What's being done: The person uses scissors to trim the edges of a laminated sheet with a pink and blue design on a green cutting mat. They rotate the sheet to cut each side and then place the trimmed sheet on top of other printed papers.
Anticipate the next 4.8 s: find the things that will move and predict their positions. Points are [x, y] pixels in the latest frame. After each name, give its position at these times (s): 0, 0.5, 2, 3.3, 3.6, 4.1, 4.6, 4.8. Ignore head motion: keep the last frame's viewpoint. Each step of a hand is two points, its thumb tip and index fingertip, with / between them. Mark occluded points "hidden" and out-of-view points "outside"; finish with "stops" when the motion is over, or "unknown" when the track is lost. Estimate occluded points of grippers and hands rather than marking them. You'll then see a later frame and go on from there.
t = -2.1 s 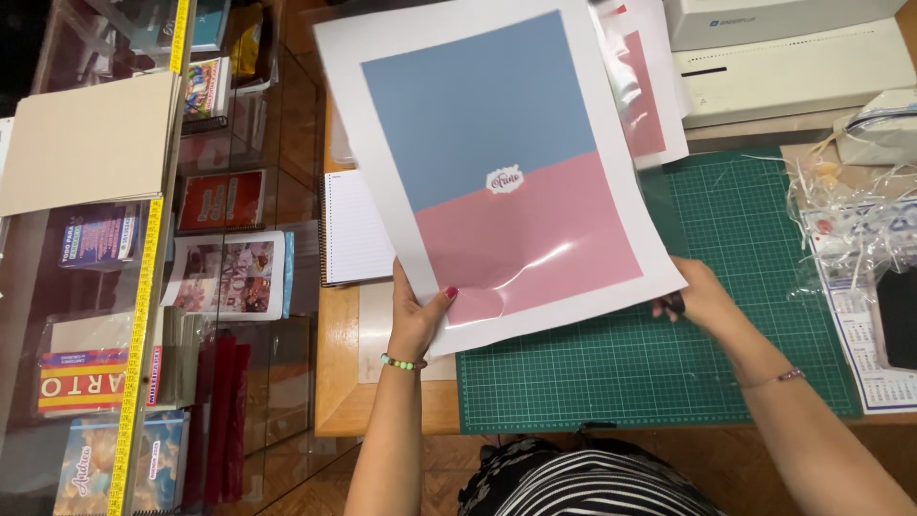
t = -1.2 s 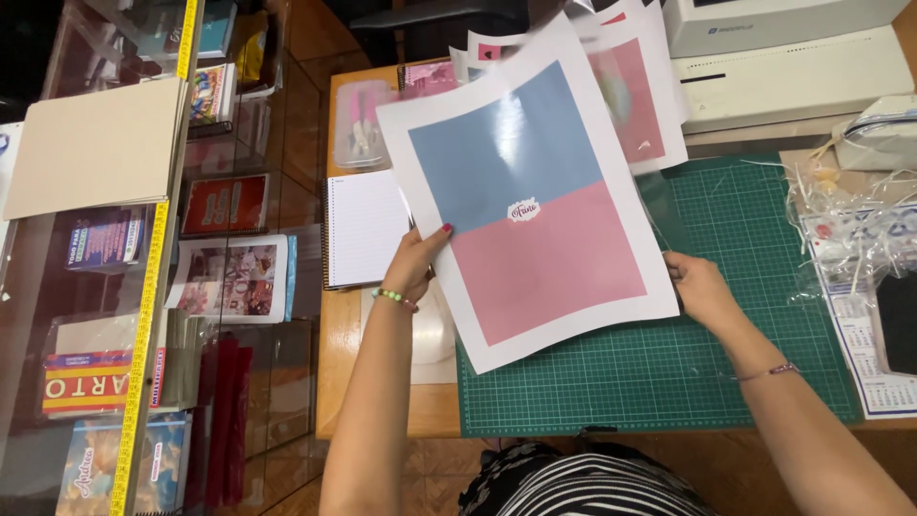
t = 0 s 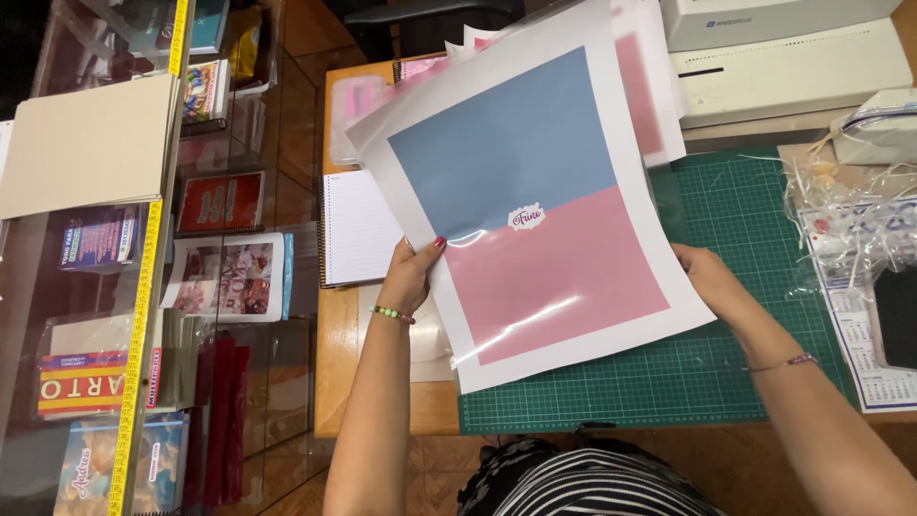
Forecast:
pink and blue laminated sheet: [526, 216] [522, 220] [528, 271] [534, 300] [534, 296] [535, 300] [502, 293] [505, 292]
black-handled scissors: hidden hidden [652, 257] [645, 242] [639, 234] [636, 222] [667, 230] [645, 169]
left hand: [442, 240]/[445, 223] [446, 242]/[443, 230] [457, 288]/[456, 272] [468, 310]/[467, 295] [468, 311]/[466, 296] [469, 314]/[467, 299] [432, 292]/[437, 281] [443, 277]/[449, 266]
right hand: [653, 276]/[640, 262] [649, 275]/[647, 266] [624, 270]/[625, 267] [620, 250]/[621, 252] [617, 243]/[619, 245] [622, 233]/[630, 239] [663, 264]/[676, 262] [639, 218]/[640, 188]

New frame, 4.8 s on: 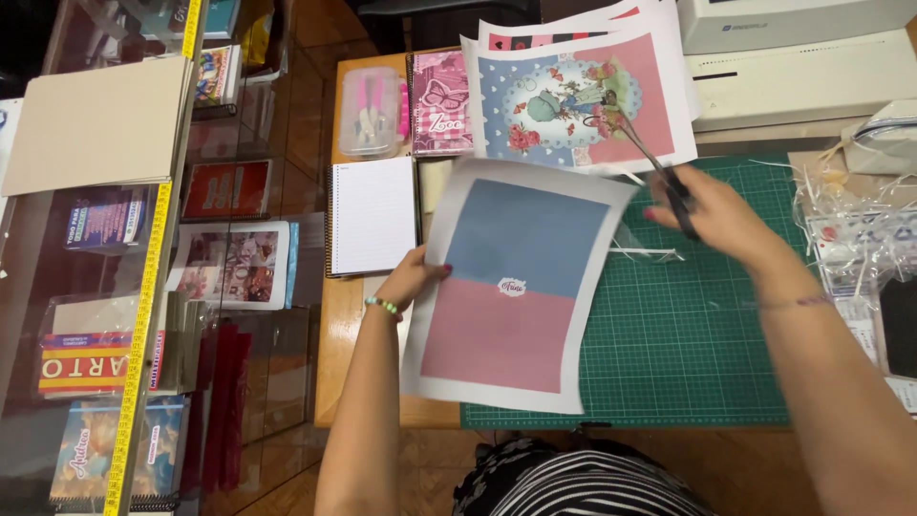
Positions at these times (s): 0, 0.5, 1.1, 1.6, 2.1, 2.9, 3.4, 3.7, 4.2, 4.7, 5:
pink and blue laminated sheet: [512, 287] [533, 268] [541, 164] [449, 169] [369, 143] [385, 164] [388, 165] [407, 169] [417, 180] [436, 196] [442, 202]
black-handled scissors: [658, 168] [643, 143] [729, 104] [674, 131] [592, 240] [597, 223] [601, 224] [603, 218] [608, 230] [626, 254] [629, 261]
left hand: [451, 269]/[456, 259] [448, 253]/[461, 258] [525, 301]/[545, 306] [514, 246]/[514, 246] [461, 204]/[468, 202] [478, 227]/[488, 219] [481, 227]/[497, 221] [492, 243]/[504, 237] [500, 254]/[505, 243] [508, 267]/[518, 258] [510, 275]/[522, 267]
right hand: [650, 217]/[652, 187] [628, 191]/[640, 178] [674, 154]/[676, 142] [625, 164]/[639, 162] [585, 274]/[599, 282] [585, 255]/[601, 266] [585, 259]/[606, 269] [586, 250]/[602, 262] [588, 254]/[604, 263] [590, 252]/[609, 265] [603, 263]/[615, 266]

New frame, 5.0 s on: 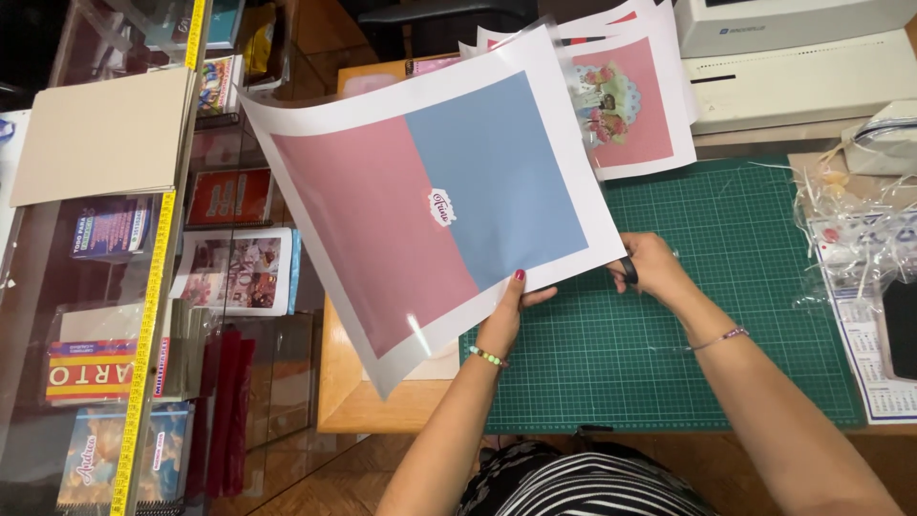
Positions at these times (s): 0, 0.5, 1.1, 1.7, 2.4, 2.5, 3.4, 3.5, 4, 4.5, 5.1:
pink and blue laminated sheet: [441, 206] [456, 212] [466, 225] [474, 242] [483, 258] [483, 258] [465, 244] [447, 237] [477, 222] [513, 190] [473, 143]
black-handled scissors: [628, 264] [632, 252] hidden hidden hidden hidden [627, 225] [622, 244] [644, 174] [657, 157] [644, 176]
left hand: [510, 279]/[522, 270] [520, 286]/[536, 280] [526, 302]/[545, 300] [532, 321]/[555, 324] [537, 337]/[558, 345] [537, 339]/[558, 346] [510, 327]/[509, 324] [492, 317]/[495, 312] [466, 316]/[466, 297] [438, 275]/[465, 261] [495, 271]/[500, 267]
right hand: [602, 266]/[614, 268] [607, 253]/[609, 257] [601, 238]/[601, 241] [600, 243]/[602, 249] [598, 242]/[603, 250] [598, 241]/[601, 250] [607, 251]/[623, 263] [622, 283]/[640, 293] [618, 206]/[631, 184] [613, 210]/[627, 197] [612, 213]/[622, 195]

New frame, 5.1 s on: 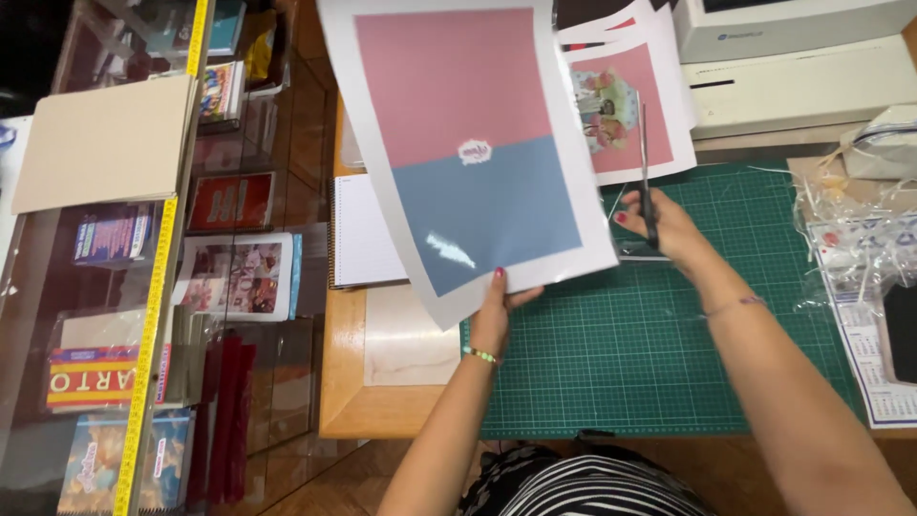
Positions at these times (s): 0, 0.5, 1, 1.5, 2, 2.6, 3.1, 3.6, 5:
pink and blue laminated sheet: [474, 151] [391, 121] [394, 129] [391, 132] [412, 140] [418, 154] [436, 172] [453, 188] [494, 224]
black-handled scissors: [645, 183] [594, 250] [593, 240] [596, 242] [596, 242] [600, 249] [613, 271] [619, 271] [624, 254]
left hand: [497, 278]/[502, 274] [454, 243]/[465, 231] [459, 253]/[472, 238] [461, 255]/[473, 238] [475, 266]/[482, 249] [482, 277]/[486, 260] [496, 292]/[503, 278] [503, 310]/[514, 300] [519, 350]/[529, 345]
right hand: [613, 220]/[623, 202] [588, 288]/[605, 295] [582, 279]/[596, 287] [584, 280]/[601, 289] [577, 274]/[595, 283] [580, 278]/[601, 287] [581, 275]/[599, 283] [591, 272]/[601, 281] [598, 251]/[606, 260]

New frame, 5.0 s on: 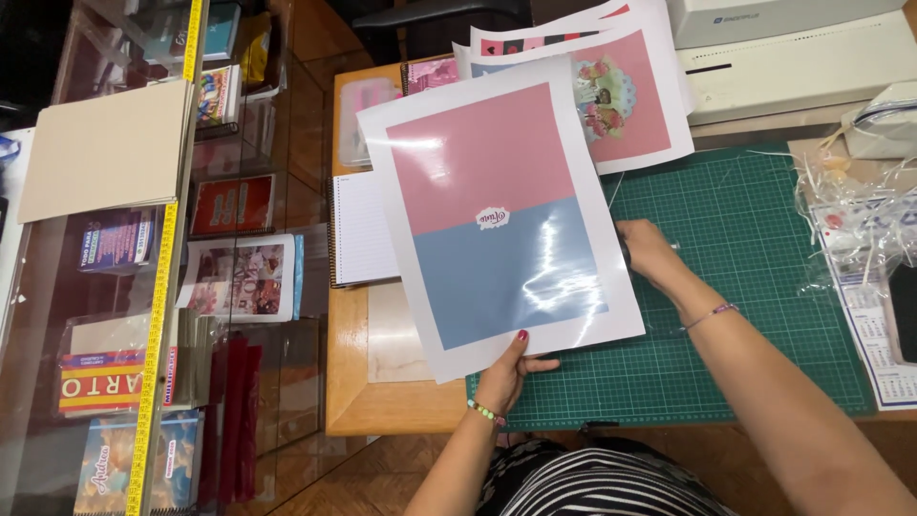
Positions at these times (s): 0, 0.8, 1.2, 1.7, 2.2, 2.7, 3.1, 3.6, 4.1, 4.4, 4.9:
pink and blue laminated sheet: [493, 218] [517, 229] [522, 237] [529, 242] [538, 246] [531, 243] [505, 238] [425, 206] [495, 142] [560, 106] [582, 105]
black-handled scissors: [623, 244] hidden hidden hidden hidden [656, 194] [653, 215] [644, 282] [588, 291] [595, 281] [609, 279]
clear and white laminate trimmings: [570, 248] [570, 248] [570, 248] [570, 248] [570, 248] [570, 248] [570, 248] [570, 248] [570, 248] [570, 248] [596, 234]
left hand: [521, 343]/[532, 337] [542, 343]/[561, 349] [545, 353]/[563, 360] [551, 361]/[569, 370] [553, 364]/[573, 385] [535, 359]/[542, 366] [522, 349]/[531, 352] [439, 320]/[454, 312] [471, 239]/[459, 232] [491, 167]/[478, 162] [454, 162]/[425, 149]
right hand: [597, 241]/[605, 250] [611, 238]/[607, 242] [612, 230]/[612, 241] [619, 218]/[626, 234] [628, 216]/[639, 230] [636, 217]/[646, 235] [626, 246]/[625, 245] [636, 310]/[633, 292] [620, 323]/[611, 302] [619, 321]/[615, 310] [606, 269]/[612, 239]

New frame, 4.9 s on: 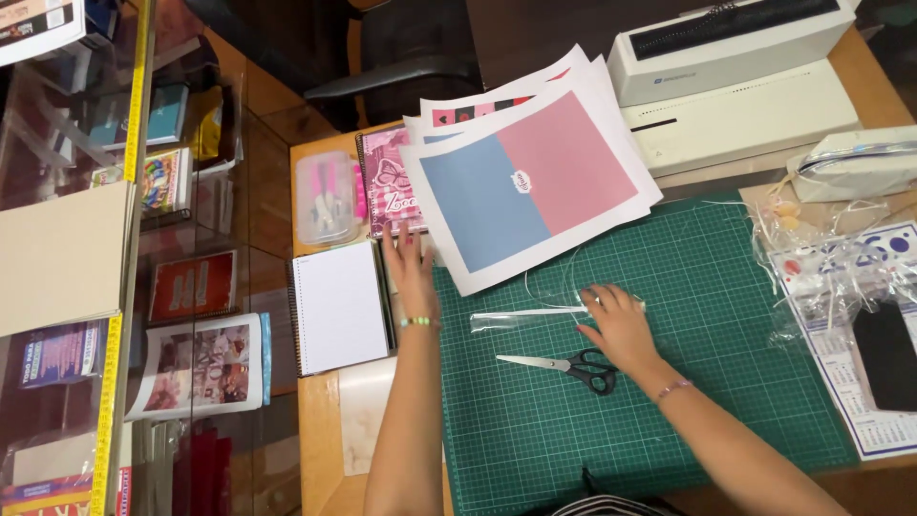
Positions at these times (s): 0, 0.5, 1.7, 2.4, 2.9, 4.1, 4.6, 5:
clear and white laminate trimmings: [559, 311] [559, 311] [532, 325] [519, 375] [480, 385] [511, 429] [511, 423] hidden
left hand: [411, 241]/[382, 227] [545, 358]/[556, 309] [550, 349]/[548, 314] [536, 355]/[542, 336] [477, 340]/[489, 358] [529, 376]/[526, 354] [509, 349]/[533, 348] [512, 347]/[511, 340]
right hand: [578, 325]/[581, 294] [544, 345]/[547, 342] [542, 352]/[539, 344] [543, 340]/[538, 316] [504, 450]/[499, 401] [519, 374]/[527, 351] [500, 394]/[491, 375] [515, 390]/[538, 423]

